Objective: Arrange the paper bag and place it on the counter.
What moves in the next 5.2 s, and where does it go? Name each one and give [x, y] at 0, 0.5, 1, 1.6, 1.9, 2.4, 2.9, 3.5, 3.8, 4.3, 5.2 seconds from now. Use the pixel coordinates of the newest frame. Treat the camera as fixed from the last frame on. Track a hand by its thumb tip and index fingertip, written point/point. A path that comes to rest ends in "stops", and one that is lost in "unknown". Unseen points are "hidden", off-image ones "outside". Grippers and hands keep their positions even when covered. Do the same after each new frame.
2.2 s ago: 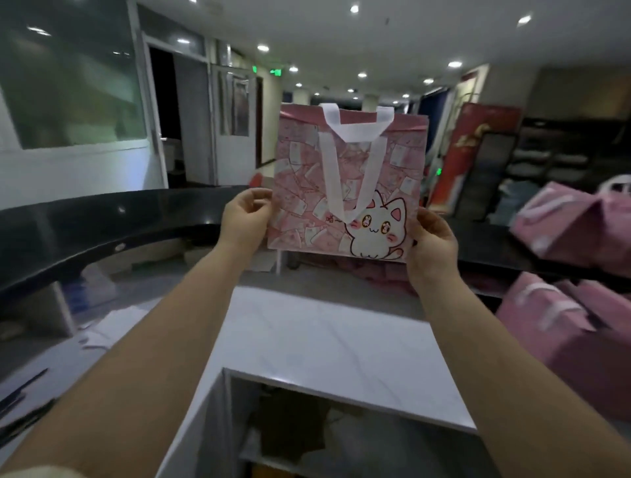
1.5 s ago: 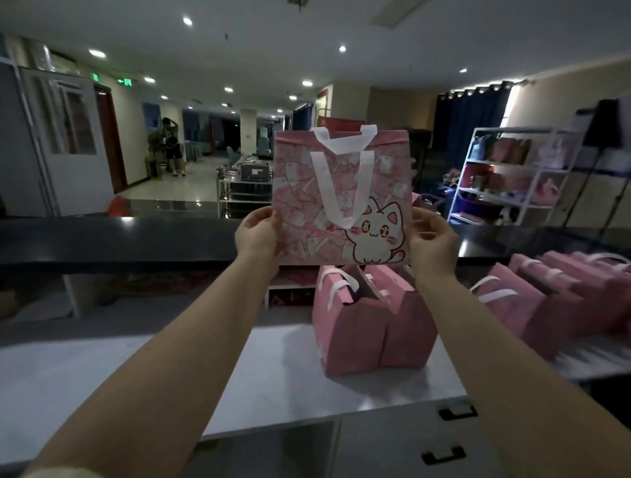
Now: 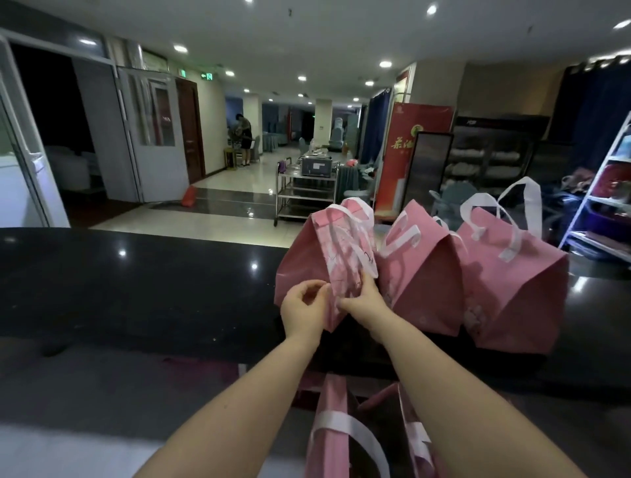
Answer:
pink cat-print bag: [327, 258] [334, 265] [342, 269] [383, 266] [390, 269] [388, 269] [388, 269] [388, 269] [388, 269] [388, 269] hidden
pink cat-print bag: [360, 434] [360, 434] [360, 434] [360, 434] [360, 434] [360, 434] [360, 434] outside outside outside hidden
left hand: [327, 288]/[325, 284] [322, 284]/[310, 274] [312, 302]/[311, 303] [358, 302]/[360, 300] [363, 304]/[367, 297] [290, 339]/[296, 318] [325, 435]/[323, 401] outside outside outside unknown
right hand: [334, 301]/[358, 266] [341, 282]/[352, 274] [368, 300]/[367, 294] [418, 297]/[419, 293] [430, 295]/[430, 283] [327, 324]/[316, 303] [362, 426]/[346, 397] [442, 473]/[408, 455] [428, 414]/[393, 389] [372, 417]/[364, 429] unknown

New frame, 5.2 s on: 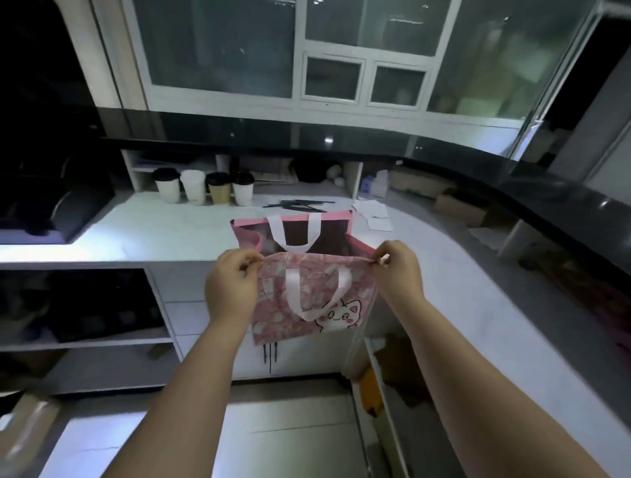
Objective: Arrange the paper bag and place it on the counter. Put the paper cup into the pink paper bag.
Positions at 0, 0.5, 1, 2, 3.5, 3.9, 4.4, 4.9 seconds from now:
pink cat-print bag: [309, 284] [294, 226] [292, 223] [295, 223] [295, 223] [297, 224] [302, 229] [304, 227]
white paper cup with black lid: [168, 185] [168, 185] [168, 185] [165, 179] [282, 142] [289, 157] [295, 159] [297, 199]
left hand: [258, 261]/[263, 259] [259, 191]/[265, 186] [268, 183]/[265, 162] [140, 189]/[134, 178] [257, 166]/[258, 159] [281, 183]/[278, 162] [279, 195]/[277, 155] [279, 197]/[277, 155]
right hand: [373, 265]/[371, 261] [347, 201]/[340, 193] [324, 164]/[319, 156] [166, 182]/[165, 167] [278, 148]/[284, 121] [285, 158]/[286, 132] [289, 165]/[294, 143] [293, 203]/[292, 182]

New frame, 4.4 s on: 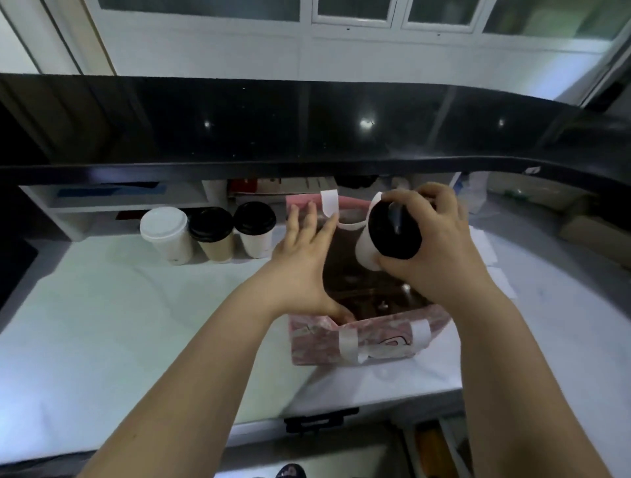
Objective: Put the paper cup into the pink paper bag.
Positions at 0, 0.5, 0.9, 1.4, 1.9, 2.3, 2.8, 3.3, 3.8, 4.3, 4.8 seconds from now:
pink cat-print bag: [363, 301] [367, 299] [366, 300] [360, 302] [363, 302] [372, 278] stops
white paper cup with black lid: [387, 235] [376, 293] [355, 294] [362, 302] [368, 308] stops
white paper cup with white lid: [168, 235] [168, 235] [168, 235] [168, 235] [168, 235] [168, 235] [168, 235] [156, 228] [154, 230] [90, 241] [282, 155]
left hand: [351, 318]/[336, 211] [354, 331]/[338, 217] [360, 341]/[346, 222] [353, 341]/[339, 228] [361, 314]/[331, 236] [296, 233]/[291, 205] [110, 284]/[103, 261] [73, 298]/[63, 275] [81, 310]/[74, 287] [50, 304]/[37, 277] [239, 199]/[236, 158]
right hand: [376, 255]/[387, 197] [373, 315]/[363, 258] [348, 321]/[338, 264] [328, 324]/[321, 280] [326, 314]/[313, 270] [347, 238]/[341, 227] [162, 267]/[156, 245] [148, 257]/[145, 212] [158, 243]/[152, 209] [102, 259]/[68, 219] [279, 172]/[272, 104]

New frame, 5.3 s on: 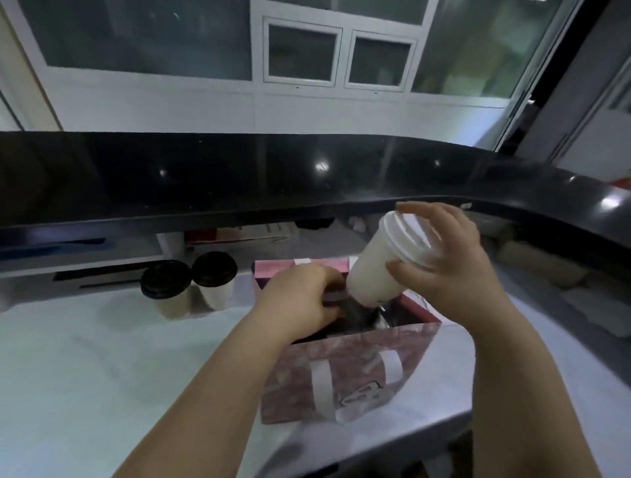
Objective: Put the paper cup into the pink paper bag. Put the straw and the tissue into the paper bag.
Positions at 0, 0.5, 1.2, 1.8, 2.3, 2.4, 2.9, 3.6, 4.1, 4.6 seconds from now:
pink cat-print bag: [345, 350] [335, 348] [337, 347] [336, 349] [342, 352] [339, 354] [323, 345] stops
white paper cup with white lid: [392, 258] [390, 308] [374, 333] [356, 348] [354, 348] [364, 352] [363, 328] stops
left hand: [348, 310]/[349, 286] [336, 382]/[342, 270] [351, 392]/[351, 275] [349, 382]/[344, 268] [353, 350]/[348, 279] [351, 322]/[346, 273] [372, 252]/[373, 227] [416, 245]/[430, 235] [405, 271]/[417, 265] [393, 270]/[402, 261]
right hand: [388, 266]/[396, 209] [385, 321]/[380, 269] [379, 332]/[358, 283] [359, 370]/[344, 309] [346, 364]/[338, 308] [350, 343]/[338, 299] [408, 269]/[394, 252] [466, 250]/[459, 236] [443, 274]/[436, 264] [415, 269]/[408, 261]

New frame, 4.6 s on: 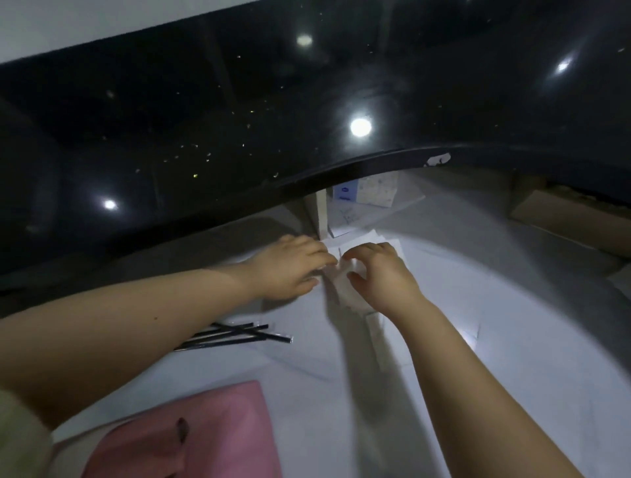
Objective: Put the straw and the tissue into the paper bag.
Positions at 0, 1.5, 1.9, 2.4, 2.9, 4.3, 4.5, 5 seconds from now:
pink cat-print bag: [177, 439] [177, 439] [177, 439] [177, 439] [177, 439] [175, 458] outside outside
black wrapped straws: hidden [204, 290] [167, 315] outside hidden hidden hidden hidden
left hand: [316, 280]/[334, 257] [202, 294]/[199, 294] [178, 300]/[174, 290] [17, 332]/[46, 292] outside outside outside outside
right hand: [353, 272]/[344, 257] [260, 279]/[236, 274] [206, 296]/[224, 288] [33, 275]/[58, 290] outside outside outside outside

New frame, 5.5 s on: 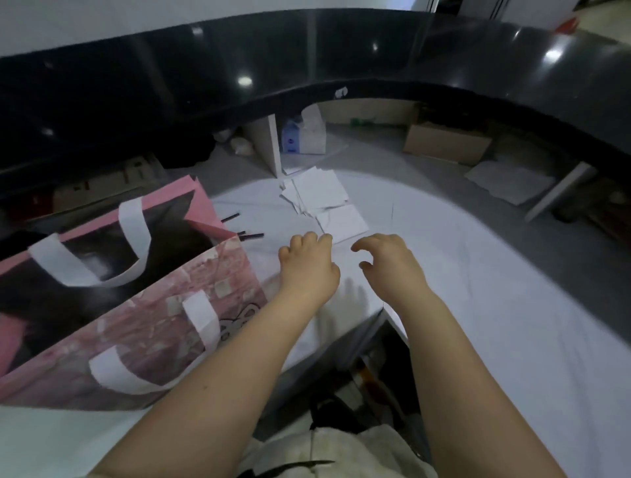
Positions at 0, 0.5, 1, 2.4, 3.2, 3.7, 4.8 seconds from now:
pink cat-print bag: [128, 306] [128, 306] [128, 306] [128, 306] [128, 306] [174, 301] [172, 295]
white tissue: [319, 189] [319, 189] [319, 182] [338, 126] [36, 246] [86, 272] hidden
left hand: [328, 261]/[325, 240] [310, 211]/[299, 199] [295, 215]/[284, 201] [300, 149]/[297, 124] [34, 301]/[15, 273] [71, 325]/outside [14, 383]/outside
right hand: [366, 260]/[354, 246] [350, 207]/[340, 197] [302, 207]/[311, 199] [356, 119]/[348, 112] [58, 196]/outside [90, 221]/[58, 241] [206, 247]/[195, 229]

